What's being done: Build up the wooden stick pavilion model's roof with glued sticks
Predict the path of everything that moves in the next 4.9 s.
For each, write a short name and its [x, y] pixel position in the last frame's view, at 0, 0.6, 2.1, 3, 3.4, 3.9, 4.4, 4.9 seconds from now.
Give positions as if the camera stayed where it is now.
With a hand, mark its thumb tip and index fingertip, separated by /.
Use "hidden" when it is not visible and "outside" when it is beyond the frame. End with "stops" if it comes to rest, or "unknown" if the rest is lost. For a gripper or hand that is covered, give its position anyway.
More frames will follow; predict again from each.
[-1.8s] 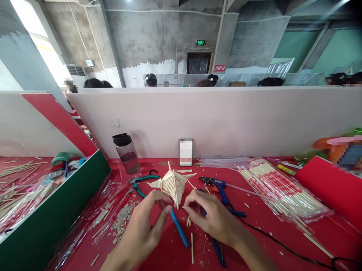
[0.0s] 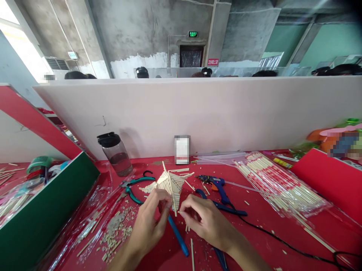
short wooden stick piece: hidden [179, 215] [180, 204] [178, 203] [179, 207] [179, 206] hidden hidden
left hand: [168, 203]/[170, 204] [170, 217]/[177, 220] [171, 212]/[183, 207] [167, 211]/[183, 205] [173, 208]/[179, 210] [173, 208]/[178, 210] [166, 204]/[170, 206] [169, 217]/[177, 213]
right hand: [182, 213]/[182, 218] [184, 214]/[183, 220] [184, 206]/[184, 206] [186, 206]/[185, 208] [185, 209]/[184, 213] [188, 207]/[187, 211] [187, 212]/[186, 218] [187, 210]/[185, 220]

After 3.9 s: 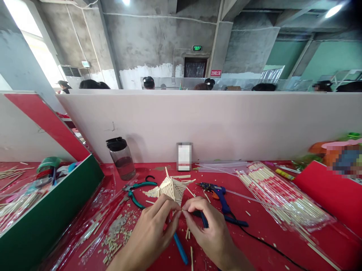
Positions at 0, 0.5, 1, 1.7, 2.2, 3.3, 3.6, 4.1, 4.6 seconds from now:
short wooden stick piece: [181, 211] hidden hidden [177, 215] [177, 216] [179, 227] [180, 231] [180, 260] [182, 263]
left hand: [176, 212]/[180, 215] [168, 208]/[172, 211] [172, 221]/[179, 217] [171, 218]/[176, 212] [170, 219]/[173, 215] [171, 222]/[174, 219] [172, 236]/[182, 236] [178, 270]/[188, 267] outside/[190, 268]
right hand: [190, 212]/[189, 216] [188, 217]/[187, 223] [188, 216]/[186, 225] [186, 216]/[187, 224] [184, 215]/[182, 219] [185, 214]/[186, 219] [184, 236]/[182, 234] [183, 261]/[179, 258] [184, 270]/[181, 265]

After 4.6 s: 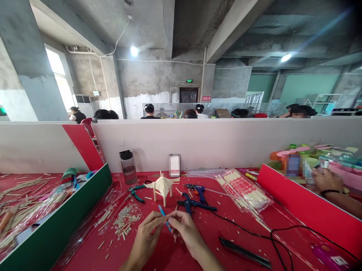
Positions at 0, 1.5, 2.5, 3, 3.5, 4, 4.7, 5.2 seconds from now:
dark blue long-handled cutters: [189, 205] [189, 205] [189, 205] [190, 208] [189, 203] [175, 220] [174, 220] [167, 227]
short wooden stick piece: [166, 217] [165, 220] [164, 221] [161, 217] [157, 213] [154, 210] stops
left hand: [164, 222]/[171, 218] [163, 222]/[165, 225] [162, 222]/[164, 226] [157, 217]/[159, 219] [154, 214]/[155, 217] [155, 210]/[155, 215] stops
right hand: [167, 218]/[167, 223] [167, 219]/[168, 226] [171, 217]/[171, 218] [189, 218]/[192, 201] [192, 210]/[191, 196] [176, 223]/[169, 209] [172, 225]/[166, 215] [164, 230]/[159, 222]

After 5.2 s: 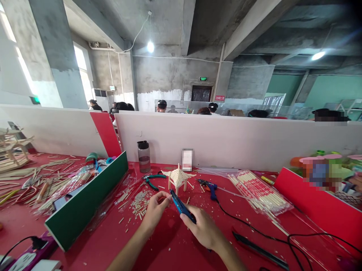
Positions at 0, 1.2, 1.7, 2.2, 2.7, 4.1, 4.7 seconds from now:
left hand: [173, 196]/[171, 201] [174, 198]/[170, 202] [175, 198]/[170, 202] [175, 200]/[170, 205] [175, 202]/[170, 206] [172, 198]/[168, 202] [167, 203]/[167, 206]
right hand: [181, 213]/[175, 206] [180, 214]/[178, 218] [180, 215]/[174, 209] [180, 218]/[177, 216] [179, 220]/[178, 216] [177, 216]/[176, 212] [178, 219]/[178, 214]

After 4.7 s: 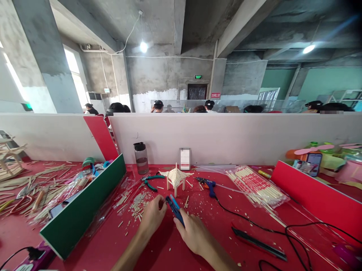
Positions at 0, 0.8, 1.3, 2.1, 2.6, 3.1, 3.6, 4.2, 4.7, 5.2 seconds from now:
dark blue long-handled cutters: [177, 212] [200, 204] [206, 202] stops
left hand: [165, 203]/[165, 207] [167, 205]/[168, 210] [173, 206]/[175, 211] [177, 209]/[179, 213] [176, 211]/[179, 214] [172, 215]/[174, 218] [172, 219]/[173, 221] [173, 220]/[175, 221] [175, 200]/[175, 209] [176, 203]/[176, 210]
right hand: [177, 219]/[177, 214] [202, 208]/[204, 198] [192, 204]/[189, 198] [183, 208]/[180, 211] [183, 210]/[180, 212] [191, 200]/[189, 203] [198, 170]/[189, 159] [196, 167]/[190, 157] [184, 196]/[180, 194] [179, 205]/[175, 206]

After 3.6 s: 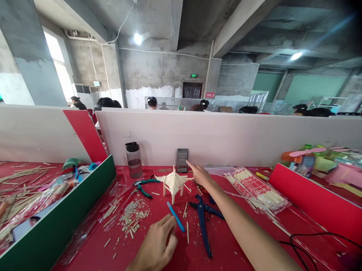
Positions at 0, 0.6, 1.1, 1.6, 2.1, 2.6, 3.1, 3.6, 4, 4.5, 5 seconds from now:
short wooden stick piece: hidden hidden hidden [176, 219] [176, 218] [175, 215] hidden hidden hidden [176, 194] [176, 194]
left hand: [170, 235]/[172, 239] [172, 236]/[175, 238] [175, 214]/[174, 224] [177, 217]/[176, 225] [178, 217]/[176, 225] [178, 214]/[175, 221] [173, 190]/[171, 195] [176, 192]/[176, 202] stops
right hand: [197, 173]/[187, 161] [194, 170]/[188, 159] [185, 208]/[181, 205] [180, 219]/[175, 221] [180, 218]/[177, 222] [177, 215]/[176, 219] [178, 194]/[177, 198] [182, 195]/[178, 198] [184, 192]/[178, 196] [182, 195]/[177, 197] [181, 193]/[178, 196]

